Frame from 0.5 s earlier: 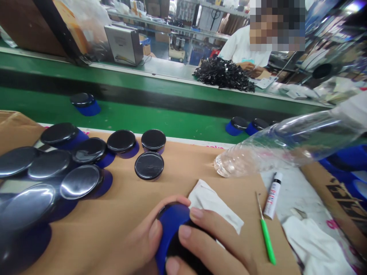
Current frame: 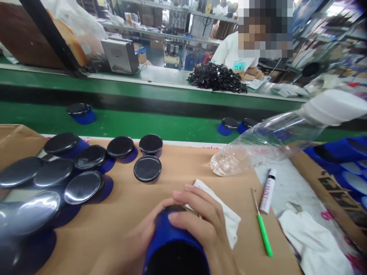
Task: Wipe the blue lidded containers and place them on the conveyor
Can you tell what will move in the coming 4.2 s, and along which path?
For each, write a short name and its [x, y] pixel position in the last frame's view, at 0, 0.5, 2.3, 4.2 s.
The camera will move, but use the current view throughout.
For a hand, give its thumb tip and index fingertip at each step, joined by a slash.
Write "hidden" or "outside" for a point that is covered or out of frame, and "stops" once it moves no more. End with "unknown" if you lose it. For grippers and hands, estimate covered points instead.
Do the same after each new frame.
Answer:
blue container with black lid: [175, 244] [281, 217] hidden hidden
blue container with black lid: [147, 170] [147, 170] [172, 228] [167, 229]
right hand: [181, 226]/[168, 214] [251, 214]/[271, 186] [154, 229]/[172, 177] outside/[178, 178]

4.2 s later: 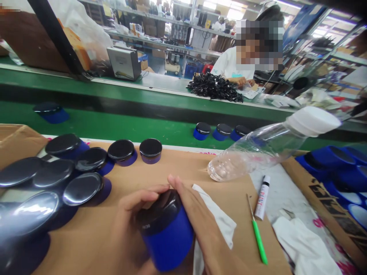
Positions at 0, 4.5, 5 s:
blue container with black lid: [165, 231] hidden [173, 228]
right hand: outside/[176, 181] [221, 181]/[218, 211] [160, 247]/[172, 191]

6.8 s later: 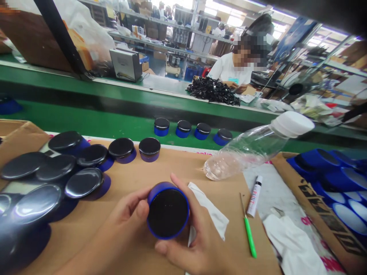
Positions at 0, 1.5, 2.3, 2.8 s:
blue container with black lid: [168, 211] [162, 204] [121, 113] [121, 113]
blue container with black lid: [183, 129] [183, 129] [183, 129] [186, 105]
left hand: [147, 198]/[169, 191] [151, 195]/[160, 183] [160, 128]/[160, 118] [176, 118]/[172, 103]
right hand: [152, 250]/[170, 172] [218, 185]/[201, 157] [193, 195]/[179, 181] [196, 196]/[181, 189]

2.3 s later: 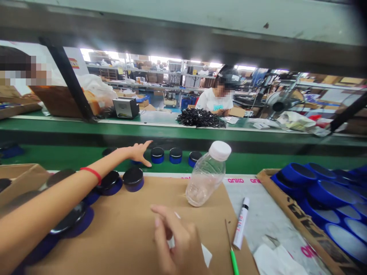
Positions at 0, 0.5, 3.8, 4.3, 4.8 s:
blue container with black lid: [137, 160] hidden [128, 244] [128, 251] outside
blue container with black lid: [158, 155] [156, 141] [93, 230] stops
left hand: [148, 158]/[149, 149] [158, 149]/[156, 137] unknown
right hand: [159, 224]/[148, 210] [161, 223]/[149, 218] [132, 252]/[139, 250] [148, 217]/[151, 203] [148, 174]/[164, 152]

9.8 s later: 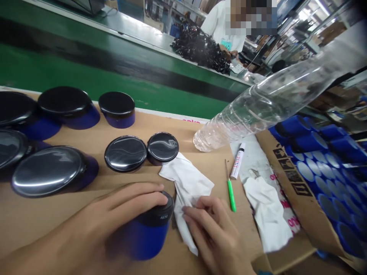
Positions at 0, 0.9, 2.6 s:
blue container with black lid: hidden [148, 225] [145, 244]
white wiping cloth: [187, 192] [173, 204] [159, 184]
right hand: [191, 215]/[184, 213] [168, 203]/[168, 220] [183, 189]/[153, 169]

